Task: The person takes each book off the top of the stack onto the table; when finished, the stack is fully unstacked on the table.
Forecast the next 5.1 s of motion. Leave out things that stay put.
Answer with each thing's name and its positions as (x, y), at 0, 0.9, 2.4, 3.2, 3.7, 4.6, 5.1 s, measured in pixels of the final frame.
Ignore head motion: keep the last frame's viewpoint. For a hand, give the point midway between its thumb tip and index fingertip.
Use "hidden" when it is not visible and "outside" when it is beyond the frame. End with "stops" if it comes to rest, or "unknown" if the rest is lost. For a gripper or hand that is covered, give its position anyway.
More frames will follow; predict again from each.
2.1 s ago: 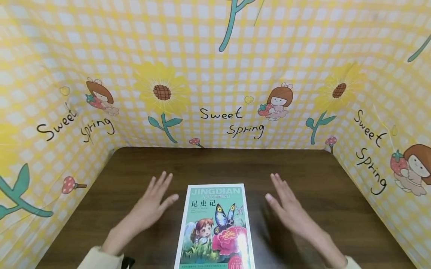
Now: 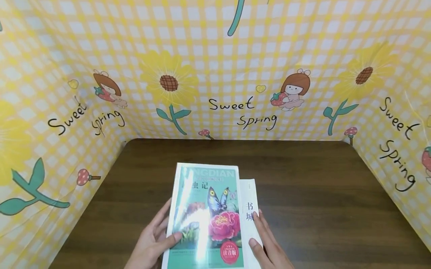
green book with butterfly cover: (205, 217) (152, 167) (148, 164) stops
white book with dark picture: (250, 213) (250, 213) (250, 213) (250, 213) (250, 213) (250, 213) (225, 224)
left hand: (171, 214) (122, 165) (122, 169) (123, 169) (123, 167) (191, 224) (192, 225)

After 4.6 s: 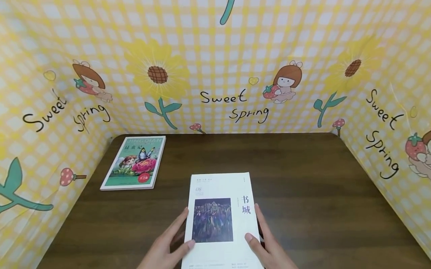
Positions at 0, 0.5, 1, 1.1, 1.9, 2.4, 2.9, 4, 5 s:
white book with dark picture: (220, 220) (221, 220) (221, 221) (221, 221) (221, 220) (221, 220) (222, 218) (219, 218) (211, 214)
left hand: (187, 221) (188, 223) (187, 223) (187, 223) (187, 226) (187, 226) (182, 218) (181, 229) (172, 225)

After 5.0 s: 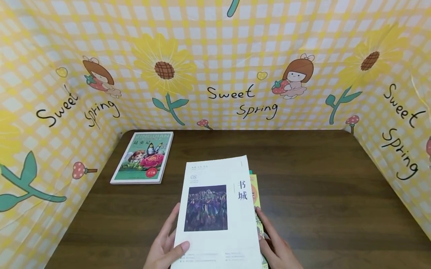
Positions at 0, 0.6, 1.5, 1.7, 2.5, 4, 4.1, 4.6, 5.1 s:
white book with dark picture: (216, 211) (212, 219) (209, 215) (205, 201) (185, 137) (193, 157) stops
yellow-orange book with two cartoon girls: (256, 196) (256, 196) (256, 196) (256, 196) (256, 196) (256, 196) (256, 196) (256, 196) (230, 220)
left hand: (177, 221) (175, 226) (179, 181) (174, 170) (154, 117) (173, 149) (173, 151) (188, 164) (192, 192)

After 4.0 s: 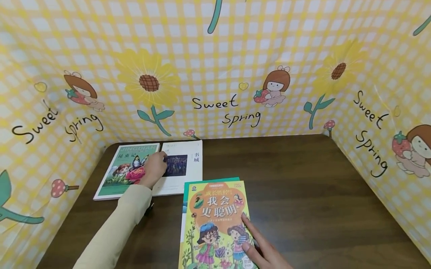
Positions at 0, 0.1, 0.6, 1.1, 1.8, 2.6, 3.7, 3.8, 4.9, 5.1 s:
yellow-orange book with two cartoon girls: (217, 226) (217, 226) (217, 226) (218, 226) (211, 229) (211, 230) (194, 151) (200, 145) (224, 158) (224, 159)
left hand: (160, 159) (160, 161) (175, 173) (179, 201) (178, 201) (174, 200) (157, 132) (163, 126) (201, 140) (202, 143)

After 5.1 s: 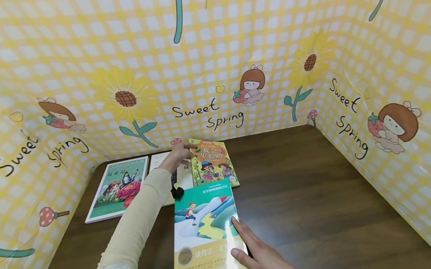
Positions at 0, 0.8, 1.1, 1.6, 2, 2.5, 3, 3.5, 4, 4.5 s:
teal and yellow book with flying goose: (207, 227) (207, 227) (207, 227) (207, 227) (212, 228) (218, 230) (235, 226) (269, 179) (273, 162) (261, 152)
left hand: (188, 150) (188, 152) (185, 156) (165, 191) (173, 236) (179, 236) (180, 241) stops

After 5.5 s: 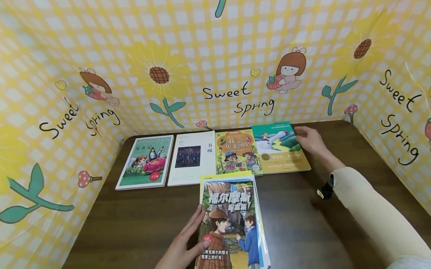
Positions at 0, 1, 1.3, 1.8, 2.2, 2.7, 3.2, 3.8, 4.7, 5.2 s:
Sherlock Holmes cartoon book: (229, 223) (231, 223) (231, 223) (235, 224) (239, 224) (246, 225) (258, 224) (278, 216) (334, 164) (326, 147)
right hand: (287, 132) (241, 199) (242, 199) (247, 196) (248, 196) (256, 196) (267, 197) (285, 186) (334, 139) (320, 125)

